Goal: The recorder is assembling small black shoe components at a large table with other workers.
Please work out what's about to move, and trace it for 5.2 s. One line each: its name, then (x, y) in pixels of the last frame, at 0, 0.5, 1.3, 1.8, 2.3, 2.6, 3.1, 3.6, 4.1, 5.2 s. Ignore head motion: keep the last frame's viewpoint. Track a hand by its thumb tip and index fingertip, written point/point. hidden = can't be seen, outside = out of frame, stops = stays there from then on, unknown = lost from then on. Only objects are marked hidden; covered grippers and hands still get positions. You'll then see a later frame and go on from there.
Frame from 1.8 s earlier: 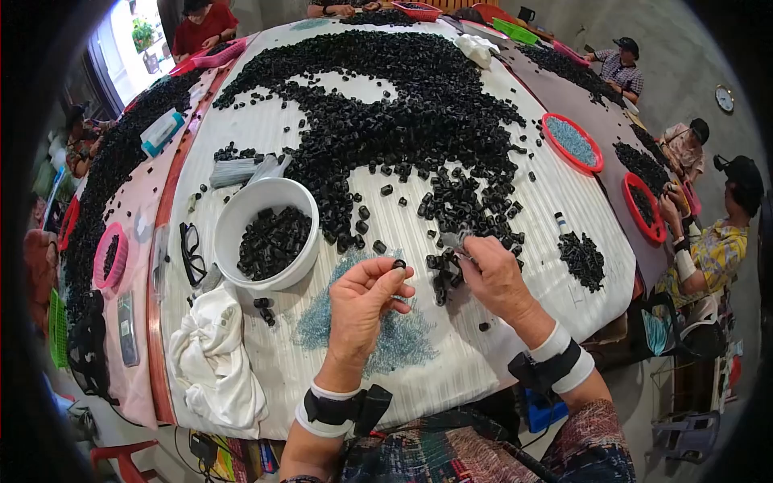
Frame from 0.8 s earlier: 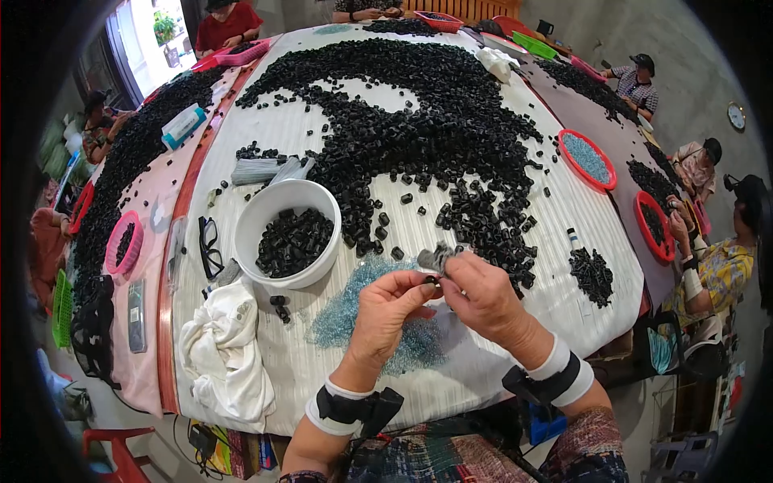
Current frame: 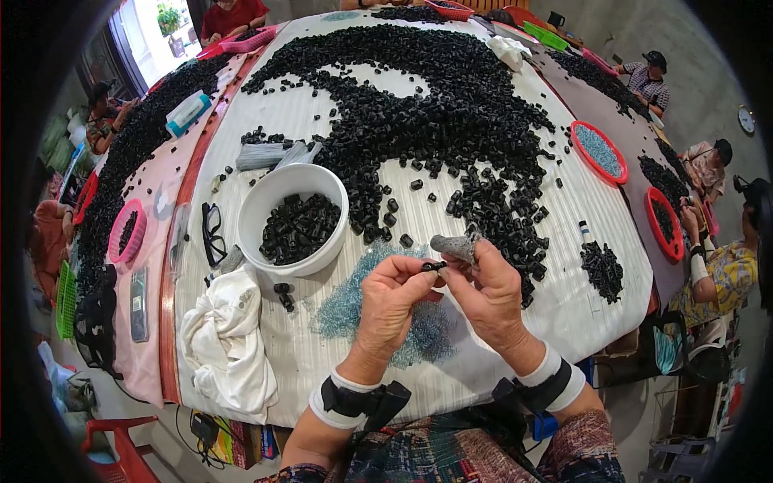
small black plastic component: (430, 267) (444, 272) (442, 279) (442, 278) (451, 280) (449, 292) (418, 253) hidden hidden hidden
left hand: (429, 273)/(426, 266) (442, 282)/(441, 271) (445, 286)/(443, 281) (437, 283)/(438, 280) (441, 284)/(445, 282) (441, 287)/(445, 288) (412, 260)/(417, 252) (282, 221)/(289, 216) (425, 285)/(424, 277) (418, 269)/(417, 264)
right hand: (445, 270)/(452, 256) (464, 270)/(470, 264) (465, 285)/(461, 276) (437, 301)/(454, 282) (452, 292)/(466, 283) (449, 301)/(463, 293) (496, 258)/(504, 247) (457, 263)/(455, 244) (435, 304)/(436, 285) (512, 272)/(510, 266)

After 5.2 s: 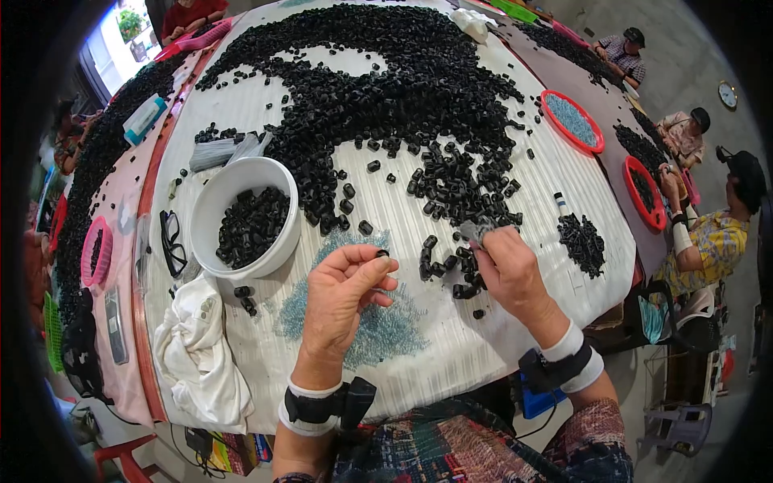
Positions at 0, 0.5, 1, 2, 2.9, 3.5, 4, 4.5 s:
small black plastic component: (383, 254) (366, 244) (368, 242) (410, 275) (400, 259) (387, 247) (374, 241) (386, 246)
left hand: (380, 259)/(379, 253) (365, 249)/(364, 244) (364, 248)/(364, 243) (416, 282)/(408, 272) (397, 270)/(396, 258) (382, 255)/(381, 246) (370, 249)/(370, 240) (383, 253)/(380, 244)
right hand: (485, 253)/(482, 246) (441, 257)/(431, 245) (439, 276)/(430, 268) (432, 279)/(430, 266) (466, 236)/(459, 222) (438, 220)/(440, 216) (425, 219)/(425, 217) (419, 229)/(419, 228)

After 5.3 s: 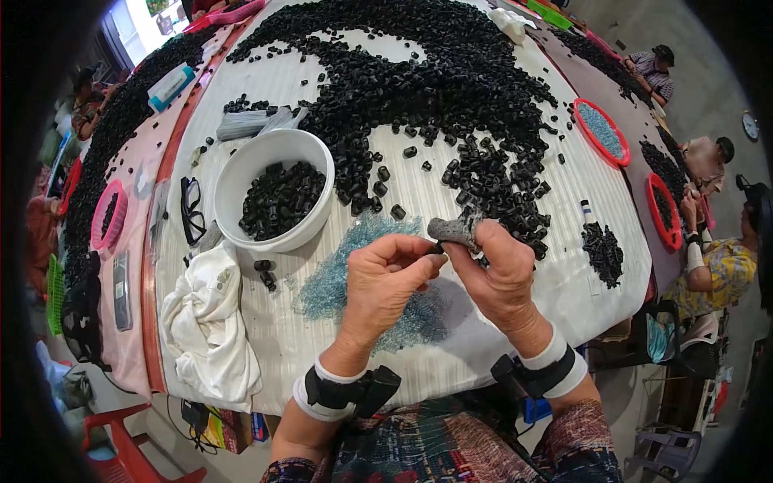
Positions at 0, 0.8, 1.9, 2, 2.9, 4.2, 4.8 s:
small black plastic component: hidden hidden hidden hidden hidden (389, 218) (404, 231)
left hand: (435, 256)/(432, 249) (431, 259)/(429, 255) (440, 263)/(440, 262) (439, 262)/(439, 263) (279, 197)/(283, 194) (384, 225)/(386, 213) (404, 238)/(403, 226)
right hand: (454, 242)/(464, 239) (449, 263)/(450, 247) (442, 274)/(458, 266) (442, 274)/(457, 270) (456, 243)/(461, 225) (485, 234)/(481, 224) (462, 228)/(461, 222)

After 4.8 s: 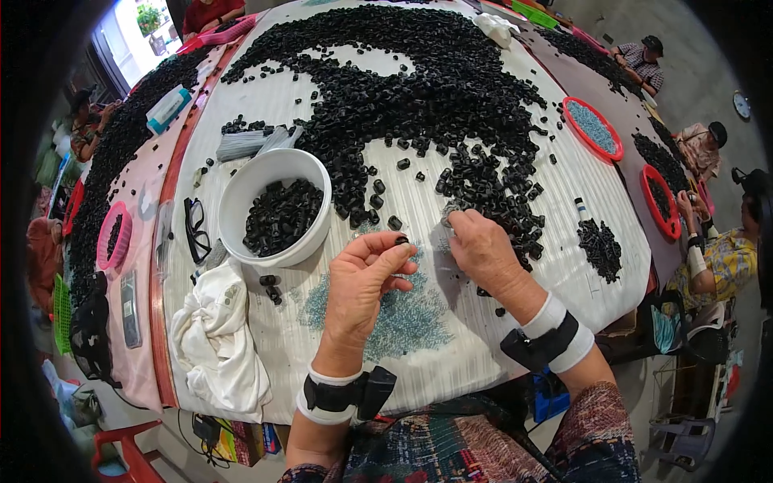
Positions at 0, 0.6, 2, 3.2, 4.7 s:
small black plastic component: (401, 240) (415, 249) (433, 255) (422, 247) (427, 253)
left hand: (401, 248)/(400, 236) (417, 255)/(414, 246) (428, 264)/(427, 252) (420, 255)/(418, 245) (430, 261)/(426, 252)
right hand: (458, 234)/(457, 229) (444, 240)/(440, 227) (467, 244)/(462, 229) (443, 213)/(438, 210) (445, 249)/(450, 242)

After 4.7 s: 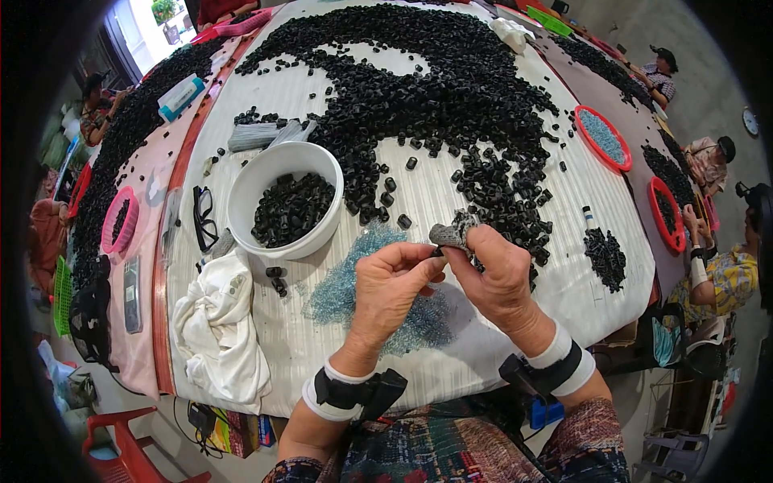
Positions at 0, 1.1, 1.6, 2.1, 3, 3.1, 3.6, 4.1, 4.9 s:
left hand: (439, 260)/(435, 252) (431, 262)/(435, 259) (431, 264)/(433, 261) (435, 266)/(439, 264) (300, 201)/(331, 205) (262, 199)/(292, 201) (363, 215)/(376, 207) (437, 257)/(437, 253) (429, 257)/(435, 244)
right hand: (454, 249)/(460, 242) (432, 278)/(447, 260) (435, 277)/(449, 266) (439, 276)/(452, 272) (498, 246)/(512, 235) (507, 247)/(519, 240) (478, 259)/(478, 249) (483, 249)/(479, 226) (499, 281)/(501, 270)

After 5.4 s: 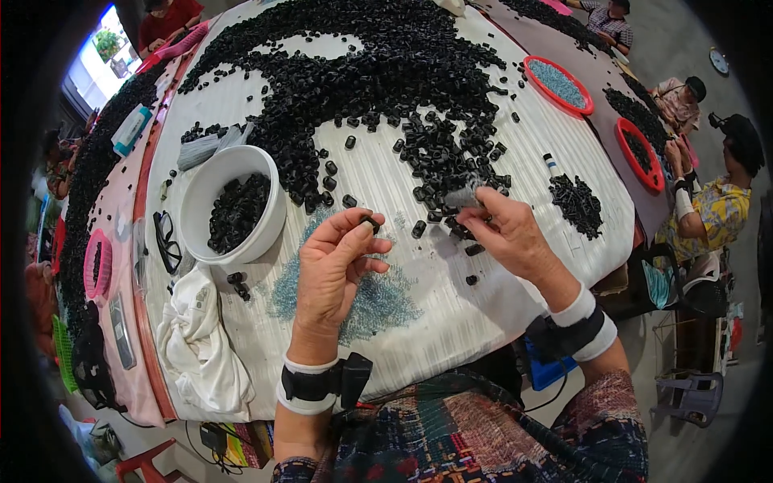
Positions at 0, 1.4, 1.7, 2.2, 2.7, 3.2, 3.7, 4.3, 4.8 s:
small black plastic component: (370, 223) (394, 231) (394, 237) (394, 233) (397, 231) (397, 227) (401, 239) (386, 226) (396, 236)
left hand: (361, 225)/(367, 213) (391, 241)/(389, 226) (395, 247)/(392, 233) (397, 243)/(391, 233) (394, 241)/(396, 227) (393, 238)/(395, 222) (394, 242)/(395, 230) (384, 235)/(383, 223) (392, 246)/(391, 233)
right hand: (471, 217)/(476, 212) (420, 231)/(408, 214) (420, 238)/(399, 224) (414, 238)/(397, 220) (408, 232)/(402, 215) (409, 221)/(411, 212) (416, 234)/(409, 229) (492, 277)/(490, 270) (473, 261)/(466, 251)

